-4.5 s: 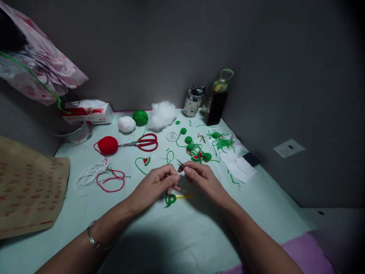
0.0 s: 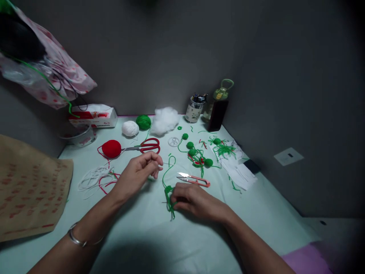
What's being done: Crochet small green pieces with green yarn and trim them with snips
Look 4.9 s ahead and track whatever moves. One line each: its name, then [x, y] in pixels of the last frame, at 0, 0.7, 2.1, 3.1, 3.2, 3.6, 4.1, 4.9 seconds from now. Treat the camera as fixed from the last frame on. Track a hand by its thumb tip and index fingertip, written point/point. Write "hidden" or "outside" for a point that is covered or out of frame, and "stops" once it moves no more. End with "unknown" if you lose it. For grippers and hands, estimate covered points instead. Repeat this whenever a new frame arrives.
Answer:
small green crocheted ring: [169, 193] [175, 190] [172, 170] stops
green and red crocheted watermelon piece: [194, 160] [194, 160] [194, 160] [196, 157] [194, 163] [182, 175] stops
left hand: [160, 162]/[161, 165] [173, 188]/[173, 192] [183, 183]/[183, 189] [184, 185]/[186, 187] [182, 182]/[184, 178] [181, 177]/[180, 174] [181, 175]/[178, 173] [181, 177]/[184, 166]
right hand: [174, 208]/[174, 210] [176, 177]/[177, 183] [189, 166]/[191, 166] [201, 163]/[198, 169] [197, 165]/[195, 169] [185, 176]/[182, 176] [181, 176]/[182, 178] [184, 172]/[182, 179]

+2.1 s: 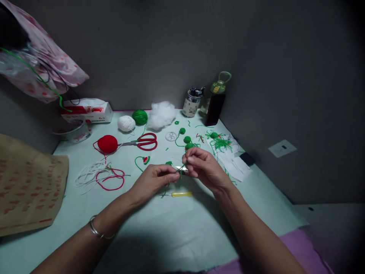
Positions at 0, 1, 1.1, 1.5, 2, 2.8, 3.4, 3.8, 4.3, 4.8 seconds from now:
green and red crocheted watermelon piece: [190, 149] [193, 151] [191, 156] [178, 168] [176, 168] [179, 167] [176, 167] [169, 161] [148, 150] [173, 167]
left hand: [180, 176]/[180, 182] [181, 178]/[183, 180] [178, 175]/[180, 171] [178, 170]/[176, 167] [178, 168]/[175, 166] [178, 169]/[180, 159] [176, 166]/[176, 166] [168, 158]/[168, 160] [148, 143]/[148, 143] [179, 170]/[181, 169]
right hand: [185, 159]/[187, 159] [198, 157]/[195, 162] [194, 158]/[192, 162] [182, 168]/[178, 169] [178, 169]/[178, 170] [180, 164]/[178, 171] [179, 164]/[180, 172] [174, 171]/[174, 178] [206, 149]/[201, 151] [196, 161]/[191, 161]

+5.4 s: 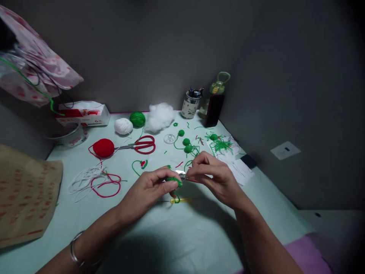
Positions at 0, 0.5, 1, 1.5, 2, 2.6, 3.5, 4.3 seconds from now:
green and red crocheted watermelon piece: [174, 181] [173, 177] [171, 176] [161, 168] [160, 166] [171, 176] [174, 179] [175, 180]
left hand: [180, 182]/[184, 185] [177, 177]/[177, 178] [177, 173]/[175, 176] [166, 166]/[164, 166] [163, 163]/[162, 164] [175, 176]/[166, 173] [176, 181]/[171, 177] [177, 179]/[180, 180]
right hand: [191, 175]/[184, 177] [185, 174]/[179, 172] [185, 186]/[175, 186] [231, 187]/[227, 193] [230, 180]/[222, 172] [183, 184]/[174, 177] [180, 183]/[179, 183] [195, 168]/[187, 170]

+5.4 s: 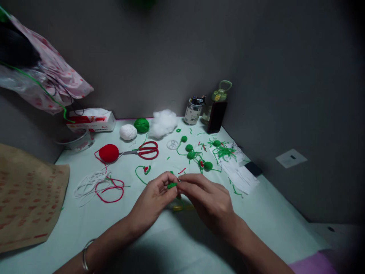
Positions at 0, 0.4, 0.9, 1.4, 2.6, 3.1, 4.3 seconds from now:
green and red crocheted watermelon piece: [172, 186] [175, 194] [178, 189] [179, 189] [179, 187] [176, 188] [180, 190]
thin metal yarn needle: hidden hidden [204, 173] [190, 185] hidden hidden [189, 181]
left hand: [182, 186]/[179, 187] [182, 197]/[177, 195] [183, 190]/[186, 189] [183, 190]/[189, 191] [183, 189]/[180, 187] [184, 190]/[177, 187] [183, 190]/[185, 188]
right hand: [186, 190]/[176, 187] [213, 173]/[211, 184] [211, 174]/[207, 176] [200, 182]/[192, 185] [190, 184]/[183, 183] [198, 190]/[190, 193] [201, 179]/[192, 182]

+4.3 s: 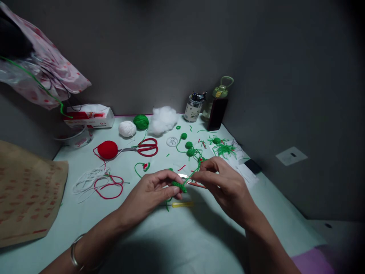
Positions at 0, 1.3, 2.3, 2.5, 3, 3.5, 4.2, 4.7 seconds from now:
thin metal yarn needle: [189, 178] hidden hidden hidden [188, 179] hidden hidden [202, 180]
left hand: [182, 187]/[184, 185] [184, 190]/[182, 186] [182, 191]/[177, 188] [182, 189]/[182, 186] [182, 188]/[185, 187] [183, 189]/[185, 189] [186, 189]/[178, 184] [183, 187]/[184, 184]
right hand: [201, 176]/[191, 179] [194, 182]/[185, 184] [255, 157]/[251, 163] [216, 170]/[211, 168] [204, 177]/[191, 179] [194, 181]/[184, 183] [202, 189]/[198, 192] [209, 176]/[205, 178]

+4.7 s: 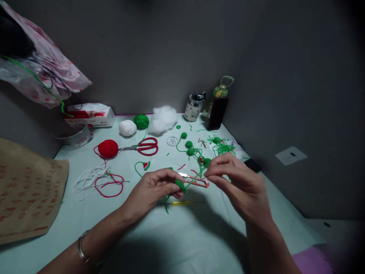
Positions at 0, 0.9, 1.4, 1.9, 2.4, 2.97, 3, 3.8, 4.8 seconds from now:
thin metal yarn needle: [202, 178] hidden hidden [200, 179] [189, 185] hidden hidden hidden [181, 180]
right hand: [208, 174]/[205, 177] [192, 178]/[186, 178] [201, 184]/[196, 188] [207, 175]/[204, 177] [199, 182]/[193, 186] [187, 184]/[178, 180] [187, 184]/[176, 179] [233, 155]/[230, 156] [189, 180]/[181, 179]

